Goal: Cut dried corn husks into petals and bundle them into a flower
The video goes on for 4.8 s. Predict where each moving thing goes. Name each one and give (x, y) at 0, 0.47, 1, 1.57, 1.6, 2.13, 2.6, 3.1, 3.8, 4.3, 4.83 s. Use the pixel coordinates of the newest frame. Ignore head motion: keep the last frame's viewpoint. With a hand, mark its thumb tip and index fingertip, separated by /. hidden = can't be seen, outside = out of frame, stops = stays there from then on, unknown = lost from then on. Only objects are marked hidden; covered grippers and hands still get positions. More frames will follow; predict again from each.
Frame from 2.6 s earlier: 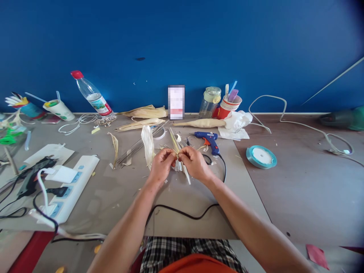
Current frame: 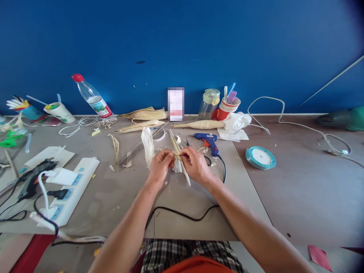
right hand: (184, 157)/(181, 157) (185, 157)/(180, 151) (179, 156)/(177, 160) (181, 158)/(178, 160) (181, 159)/(178, 160) (185, 156)/(183, 158) (186, 154)/(185, 157) (184, 160)/(182, 163) (183, 153)/(179, 152) (177, 156)/(177, 160) (180, 156)/(184, 161)

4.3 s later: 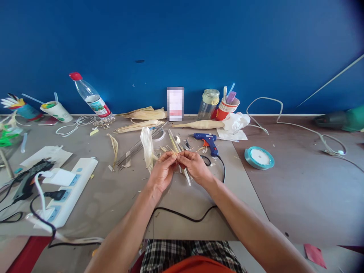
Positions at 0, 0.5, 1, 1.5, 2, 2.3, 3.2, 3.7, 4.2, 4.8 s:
right hand: (176, 156)/(177, 160) (180, 156)/(183, 162) (179, 159)/(183, 163) (177, 161)/(178, 161) (177, 161)/(178, 161) (187, 154)/(186, 155) (180, 157)/(181, 160) (178, 160)/(177, 159) (178, 159)/(177, 160) (179, 159)/(177, 163)

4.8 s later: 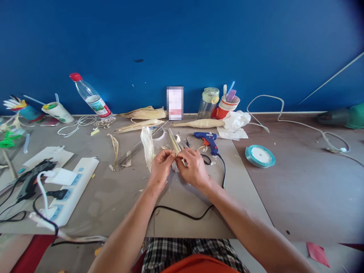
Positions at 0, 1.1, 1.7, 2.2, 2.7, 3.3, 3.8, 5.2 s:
left hand: (176, 153)/(175, 156) (176, 154)/(175, 156) (174, 152)/(173, 155) (172, 152)/(170, 154) (175, 153)/(173, 156) (168, 149)/(170, 151) (173, 151)/(172, 155) unknown

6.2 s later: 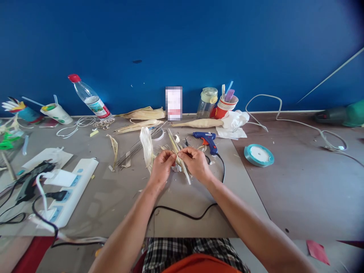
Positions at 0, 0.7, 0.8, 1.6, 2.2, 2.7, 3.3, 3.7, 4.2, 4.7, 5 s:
left hand: (176, 155)/(174, 159) (176, 155)/(174, 156) (177, 155)/(174, 156) (177, 155)/(174, 157) (174, 154)/(172, 155) (178, 157)/(176, 160) (179, 158)/(176, 159) (175, 156)/(172, 157) (167, 153)/(164, 154) (171, 154)/(168, 155) (172, 154)/(169, 155)
right hand: (180, 154)/(179, 157) (189, 147)/(189, 153) (190, 146)/(190, 154) (190, 146)/(193, 157) (191, 144)/(185, 142) (185, 147)/(184, 149) (183, 148)/(188, 156) (184, 147)/(186, 154) (178, 156)/(177, 151) (185, 149)/(185, 156) (185, 149)/(192, 159)

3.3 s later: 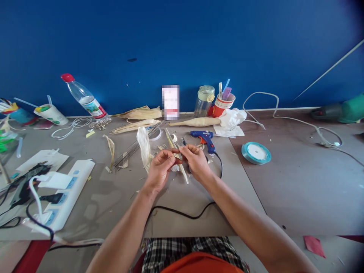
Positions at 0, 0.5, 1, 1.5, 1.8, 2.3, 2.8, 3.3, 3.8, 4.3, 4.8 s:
left hand: (175, 158)/(173, 159) (172, 156)/(169, 157) (164, 153)/(161, 154) (167, 154)/(165, 155) (169, 154)/(166, 155) (167, 154)/(165, 155) (164, 154)/(163, 154) (168, 155)/(166, 156) (178, 160)/(174, 159) (178, 160)/(173, 160) (173, 156)/(169, 157)
right hand: (180, 147)/(185, 156) (181, 147)/(183, 154) (175, 156)/(173, 151) (182, 149)/(182, 156) (182, 149)/(189, 159) (182, 145)/(180, 154) (177, 154)/(174, 151) (183, 148)/(181, 152) (185, 146)/(186, 155) (181, 149)/(187, 160) (176, 153)/(180, 162)

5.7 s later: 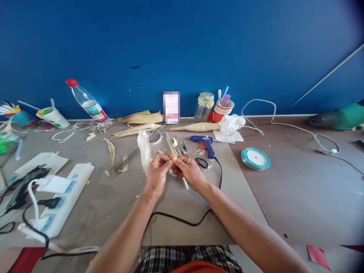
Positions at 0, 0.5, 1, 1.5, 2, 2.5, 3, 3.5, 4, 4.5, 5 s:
left hand: (174, 161)/(167, 162) (172, 160)/(168, 162) (177, 161)/(172, 163) (173, 160)/(173, 156) (173, 160)/(171, 158) (168, 157)/(166, 156) (168, 158)/(167, 157) (169, 158)/(167, 157) (170, 158)/(167, 157) (176, 161)/(172, 159) (173, 160)/(168, 159)
right hand: (173, 157)/(174, 169) (183, 150)/(183, 157) (178, 158)/(175, 159) (183, 153)/(183, 155) (175, 158)/(177, 159) (176, 160)/(172, 159) (177, 160)/(172, 161) (177, 159)/(174, 162) (175, 161)/(174, 167) (177, 159)/(176, 164) (186, 148)/(183, 153)

